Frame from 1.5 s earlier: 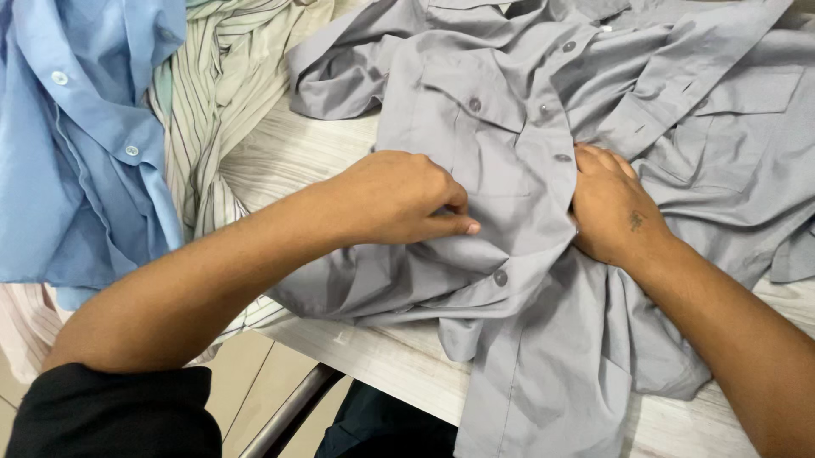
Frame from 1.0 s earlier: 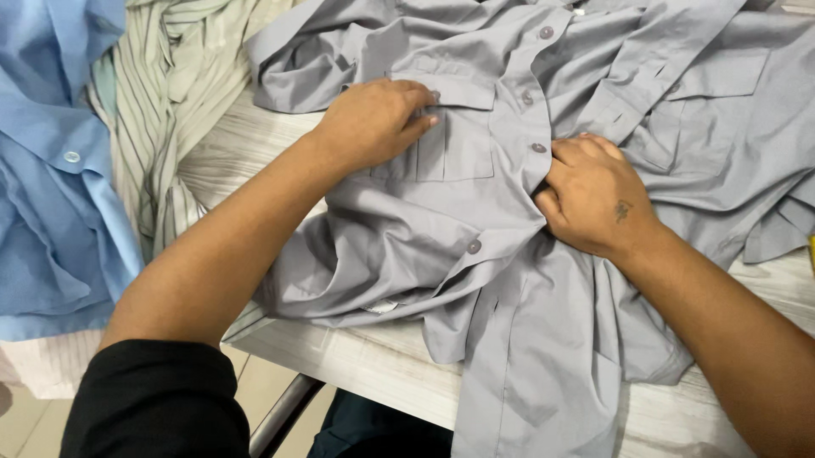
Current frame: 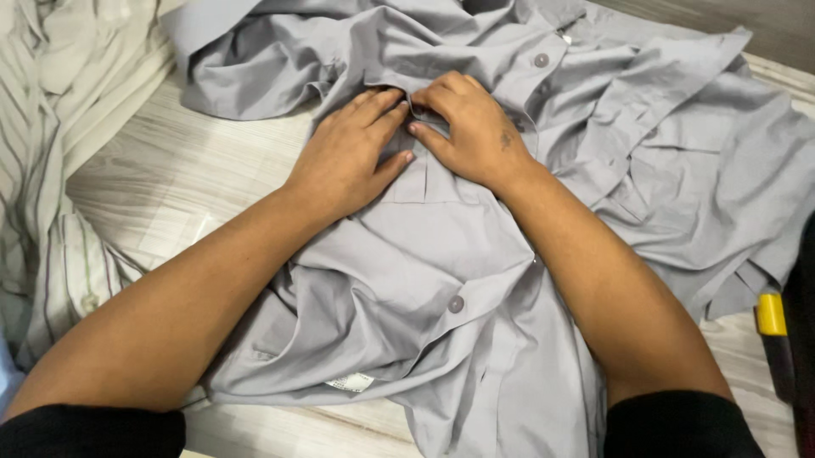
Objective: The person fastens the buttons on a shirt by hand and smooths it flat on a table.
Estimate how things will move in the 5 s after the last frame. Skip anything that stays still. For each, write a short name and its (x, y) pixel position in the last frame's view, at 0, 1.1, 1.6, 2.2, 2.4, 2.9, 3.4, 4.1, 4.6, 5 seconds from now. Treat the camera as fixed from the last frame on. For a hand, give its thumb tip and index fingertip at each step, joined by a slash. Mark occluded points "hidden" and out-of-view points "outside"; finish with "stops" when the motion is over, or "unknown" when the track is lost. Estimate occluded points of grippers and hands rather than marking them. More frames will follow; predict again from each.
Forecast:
grey button-up shirt: (509, 242) (479, 233) (480, 235) (491, 232) (495, 235) stops
left hand: (408, 159)/(401, 106) (396, 137)/(376, 132) (393, 136)/(374, 127) (400, 128)/(385, 118) (402, 128)/(390, 117) (403, 132)/(383, 122) (402, 131)/(388, 136) (394, 133)/(385, 136) (401, 140)/(389, 136) (400, 143)/(391, 138)
right hand: (416, 128)/(417, 102) (398, 127)/(400, 118) (404, 128)/(414, 122) (418, 115)/(414, 117) (423, 115)/(416, 117) (416, 117)/(419, 116) (414, 115)/(418, 112) (408, 132)/(414, 123) (415, 134)/(409, 134) (415, 140)/(413, 137)

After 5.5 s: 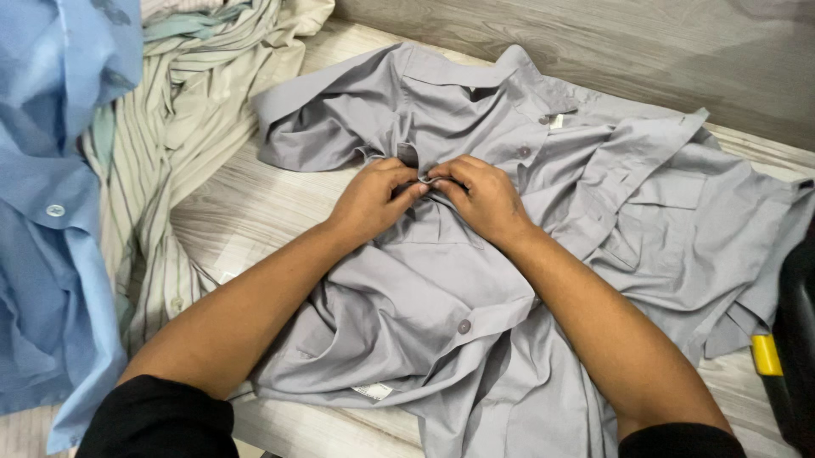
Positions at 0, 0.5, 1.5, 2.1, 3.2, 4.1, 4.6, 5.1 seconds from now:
left hand: (423, 192)/(419, 182) (420, 182)/(414, 180) (422, 185)/(413, 179) (423, 180)/(404, 191) (416, 178)/(406, 189) (418, 182)/(409, 187) (399, 169)/(397, 162) (496, 231)/(502, 219)
right hand: (435, 183)/(434, 173) (426, 187)/(432, 168) (428, 190)/(436, 184) (433, 188)/(432, 184) (415, 203)/(432, 178) (421, 190)/(429, 192) (523, 161)/(527, 136) (611, 203)/(625, 176)

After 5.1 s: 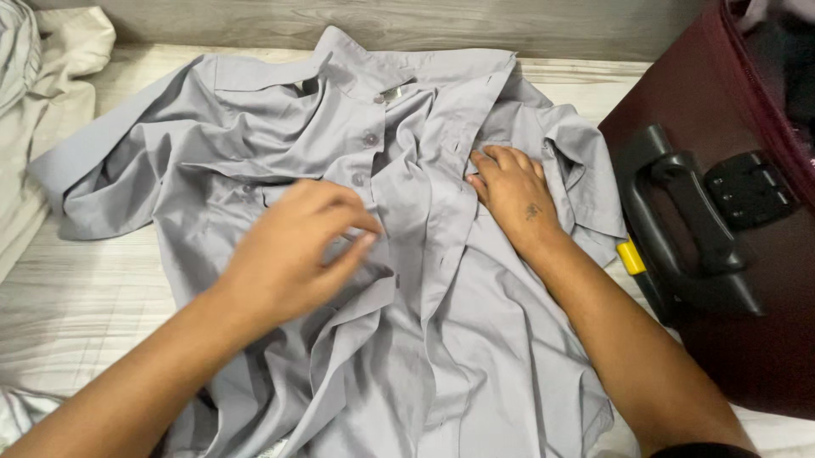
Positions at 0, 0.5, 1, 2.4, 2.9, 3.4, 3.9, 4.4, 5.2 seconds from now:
grey button-up shirt: (401, 261) (405, 271) (397, 272) (388, 280) stops
left hand: (365, 244)/(368, 229) (439, 192)/(449, 163) (460, 190)/(458, 179) (439, 194)/(432, 183) (441, 187)/(442, 183) (444, 196)/(440, 184) (445, 195)/(442, 183) (445, 191)/(441, 191) (441, 173)/(437, 184)
right hand: (473, 181)/(477, 153) (481, 184)/(474, 172) (475, 182)/(477, 174) (456, 187)/(462, 181) (451, 196)/(457, 181) (450, 198)/(460, 184) (453, 200)/(462, 182) (451, 200)/(457, 186) (443, 201)/(454, 188)

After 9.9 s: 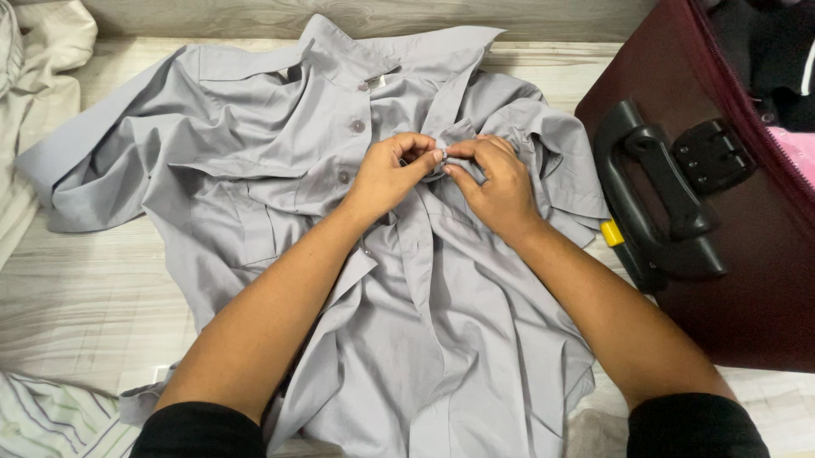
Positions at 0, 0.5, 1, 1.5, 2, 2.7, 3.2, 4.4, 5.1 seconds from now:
grey button-up shirt: (388, 251) (388, 251) (388, 250) (389, 250) (391, 251) (378, 256) (359, 273) stops
left hand: (437, 155)/(440, 152) (436, 157)/(435, 155) (428, 156)/(417, 140) (430, 158)/(411, 148) (434, 157)/(413, 151) (393, 134)/(377, 115) (319, 173)/(302, 139) (179, 105)/(187, 101) (171, 58)/(181, 61)
right hand: (447, 167)/(456, 151) (441, 171)/(449, 154) (440, 172)/(448, 154) (441, 175)/(449, 154) (443, 170)/(455, 153) (457, 167)/(459, 153) (458, 170)/(466, 157) (517, 154)/(521, 166) (477, 138)/(518, 157)

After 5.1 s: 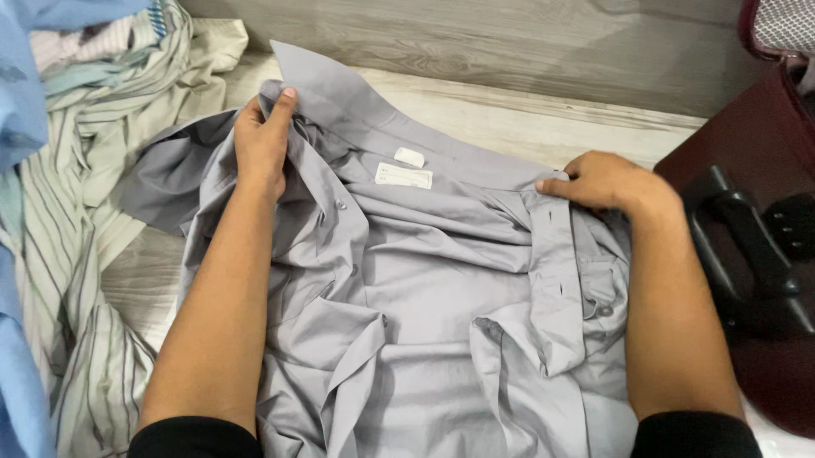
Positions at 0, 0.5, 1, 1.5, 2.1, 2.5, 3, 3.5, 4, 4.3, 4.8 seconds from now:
grey button-up shirt: (414, 299) (432, 279) (434, 281) (437, 283) (435, 283) (422, 289) (414, 285) (414, 288) (416, 283) (407, 283) (401, 282)
left hand: (289, 95)/(295, 98) (268, 85)/(230, 46) (263, 88)/(252, 68) (285, 90)/(276, 85) (271, 100)/(284, 92) (425, 203)/(438, 170) (396, 195)/(387, 171) (390, 181)/(393, 173) (409, 186)/(400, 168) (387, 174)/(373, 144) (372, 146)/(372, 146)
right hand: (542, 184)/(584, 207) (635, 108)/(643, 129) (658, 122)/(667, 119) (636, 128)/(626, 119) (623, 142)/(635, 125) (480, 184)/(502, 129) (482, 182)/(484, 160) (489, 175)/(482, 168) (477, 191)/(469, 156) (467, 165)/(457, 142) (444, 164)/(439, 154)

